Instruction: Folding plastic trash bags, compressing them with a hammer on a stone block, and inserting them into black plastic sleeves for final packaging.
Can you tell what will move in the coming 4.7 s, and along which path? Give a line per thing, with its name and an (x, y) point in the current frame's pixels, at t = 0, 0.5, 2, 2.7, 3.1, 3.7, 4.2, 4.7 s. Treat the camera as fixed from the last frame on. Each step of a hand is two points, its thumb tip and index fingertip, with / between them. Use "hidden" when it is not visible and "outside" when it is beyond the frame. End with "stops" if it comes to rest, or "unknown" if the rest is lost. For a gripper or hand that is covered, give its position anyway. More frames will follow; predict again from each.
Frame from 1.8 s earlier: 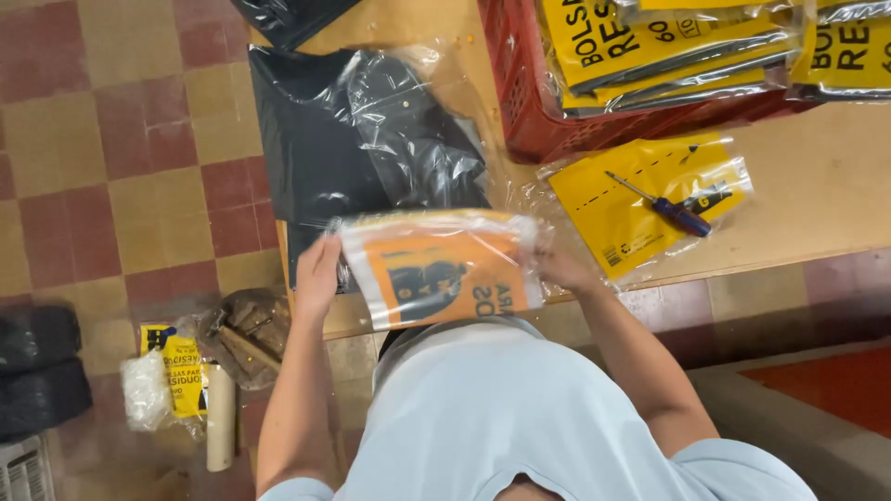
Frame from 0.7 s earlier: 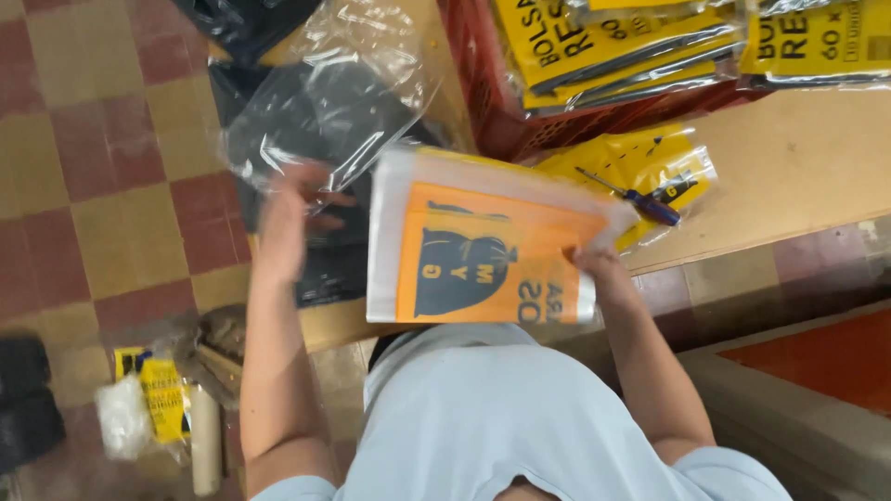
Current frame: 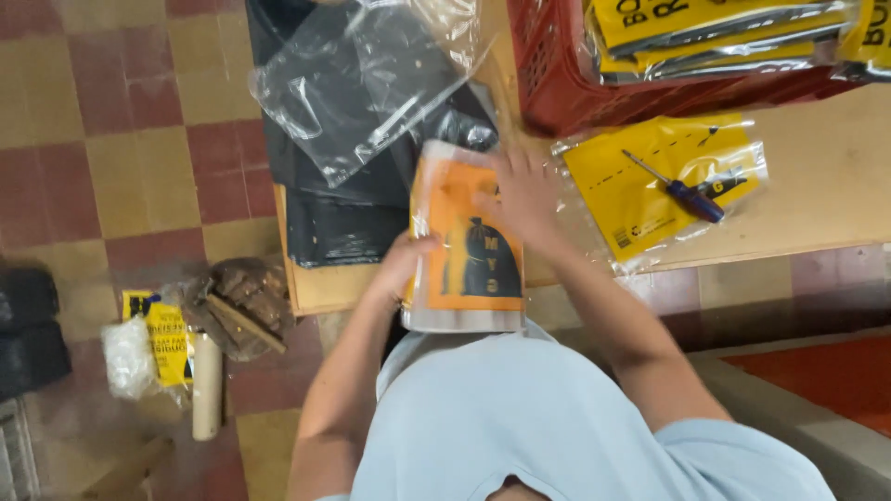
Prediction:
large stack of yellow printed bags: (466, 239) (486, 227) (498, 227) (494, 228) (491, 224) (506, 228) (497, 233) (494, 224)
left hand: (446, 242)/(442, 236) (477, 231)/(479, 227) (522, 258)/(474, 225) (459, 234)/(459, 226) (466, 245)/(461, 227) (483, 260)/(475, 241) (444, 270)/(434, 270) (553, 275)/(545, 240)
right hand: (468, 196)/(494, 160) (454, 264)/(503, 210) (479, 246)/(485, 235) (504, 252)/(510, 245) (514, 247)/(512, 236) (531, 251)/(533, 233) (576, 239)/(610, 212) (557, 270)/(601, 231)

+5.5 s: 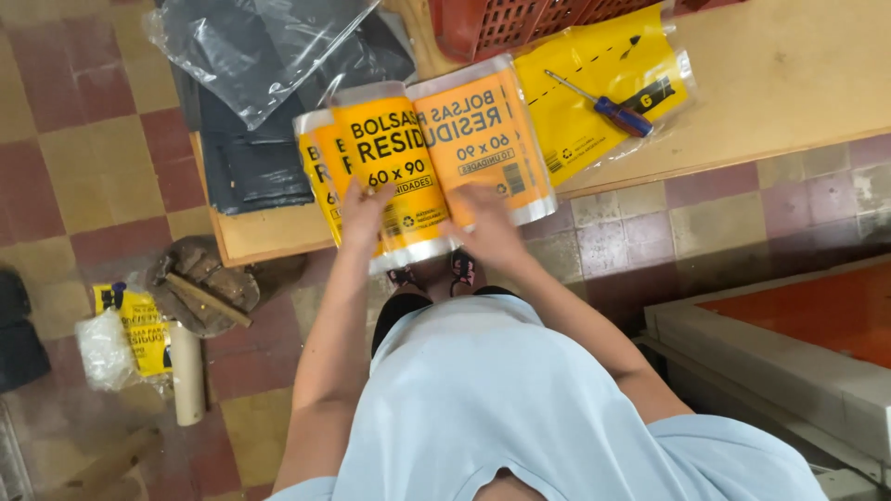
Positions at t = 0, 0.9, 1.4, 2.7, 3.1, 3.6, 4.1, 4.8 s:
left hand: (410, 172)/(363, 163) (397, 139)/(429, 146) (359, 172)/(348, 165) (336, 190)/(336, 194) (348, 188)/(348, 198) (361, 181)/(365, 180) (369, 177)/(356, 180) (338, 118)/(310, 144)
right hand: (437, 229)/(449, 194) (432, 215)/(422, 183) (435, 221)/(435, 187) (419, 236)/(416, 186) (398, 216)/(405, 177) (363, 150)/(379, 163) (355, 153)/(364, 154) (374, 164)/(362, 154)

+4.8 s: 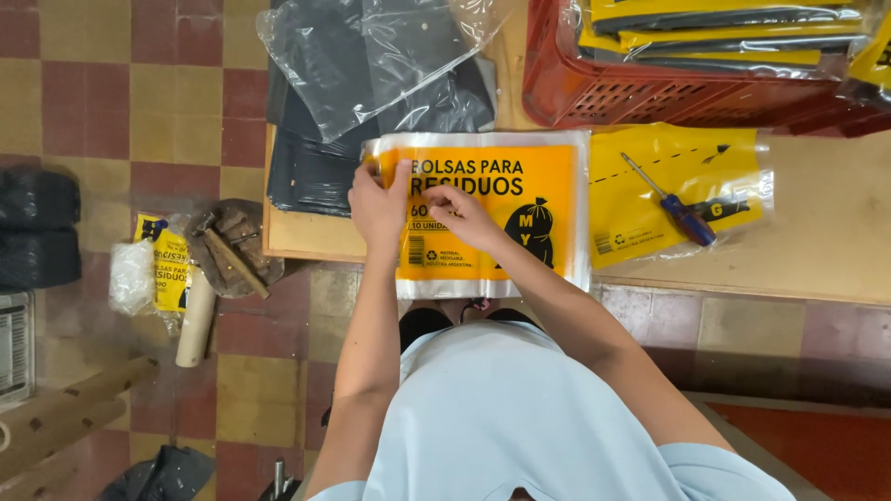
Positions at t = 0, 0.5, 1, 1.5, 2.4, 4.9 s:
wooden-handled hammer: (232, 257) (232, 257) (232, 257) (232, 257) (232, 257) (255, 251)
left hand: (409, 158)/(376, 171) (451, 219)/(439, 204) (381, 197)/(363, 189) (452, 238)/(415, 197) (427, 219)/(428, 211) unknown
right hand: (430, 205)/(421, 191) (434, 188)/(444, 176) (437, 195)/(454, 173) (436, 197)/(446, 177) (489, 193)/(478, 138) (241, 257)/(244, 248)

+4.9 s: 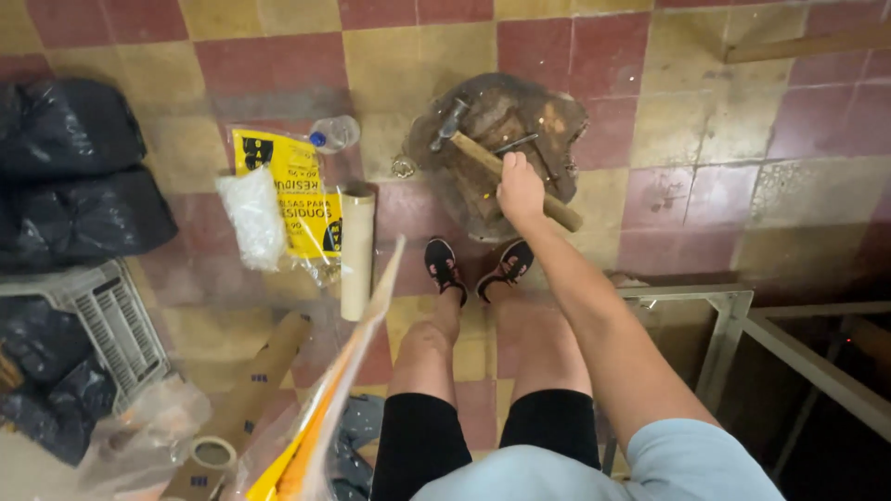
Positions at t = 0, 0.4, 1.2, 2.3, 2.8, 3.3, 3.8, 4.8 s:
thin batch of yellow printed bags: hidden (438, 353) (505, 176) (518, 189) stops
wooden-handled hammer: (498, 167) (531, 146) (696, 121) (497, 139) (489, 129) (488, 122) (488, 127) (494, 131)
metal punch: (517, 142) (561, 140) (666, 136) (488, 131) (477, 122) (475, 109) (435, 146) (442, 141)
right hand: (503, 182)/(509, 166) (538, 151)/(535, 143) (645, 156)/(646, 158) (475, 142)/(478, 145) (467, 135)/(474, 143) (468, 137)/(472, 139) (469, 135)/(470, 135) (477, 142)/(477, 140)

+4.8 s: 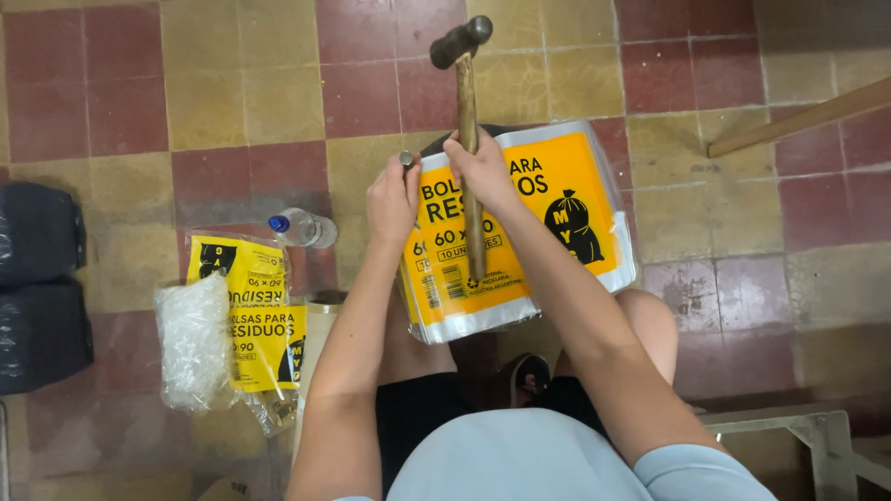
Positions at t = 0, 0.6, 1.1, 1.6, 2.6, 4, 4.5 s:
wooden-handled hammer: (469, 142) (479, 178) (486, 191) (487, 216) (484, 219) (470, 217) (473, 214)
right hand: (448, 143)/(448, 144) (464, 184)/(462, 192) (481, 202)/(481, 203) (478, 225)/(479, 209) (473, 229)/(484, 222) (456, 233)/(471, 224) (452, 225)/(469, 212)

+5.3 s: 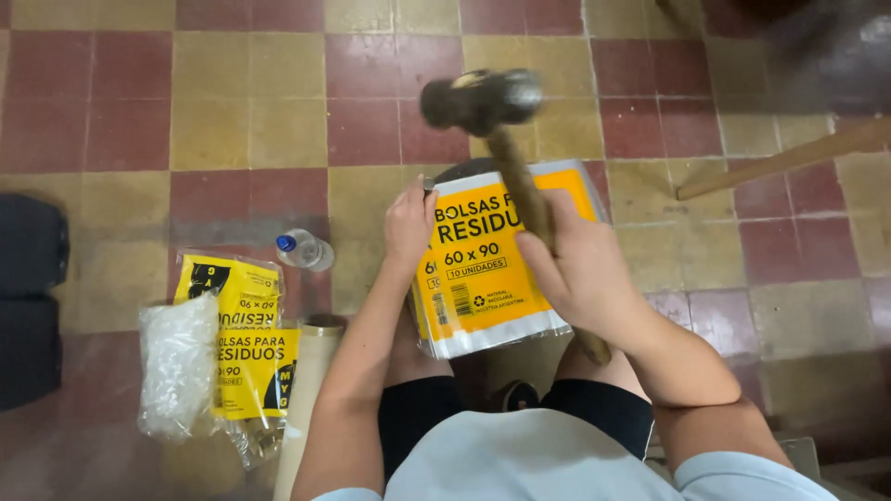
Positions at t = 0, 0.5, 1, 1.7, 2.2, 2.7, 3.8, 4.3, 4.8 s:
thin batch of yellow printed bags: (510, 257) (510, 257) (510, 257) (510, 257) (510, 257) (511, 247) (489, 244) (847, 209) outside
wooden-handled hammer: (529, 202) (515, 215) (521, 231) (495, 200) (465, 192) (467, 189) (641, 234) outside outside
metal punch: (423, 185) (428, 185) (424, 184) (425, 185) (425, 187) (300, 111) (439, 171) hidden hidden
left hand: (436, 191)/(424, 180) (436, 190)/(425, 175) (434, 189)/(427, 191) (434, 188)/(425, 179) (437, 183)/(436, 179) (283, 95)/(295, 97) (426, 182)/(422, 187) outside unknown
right hand: (520, 237)/(529, 209) (506, 215)/(502, 229) (512, 228)/(509, 239) (488, 207)/(488, 215) (453, 181)/(452, 178) (457, 177)/(457, 175) (638, 273)/(624, 266) outside outside

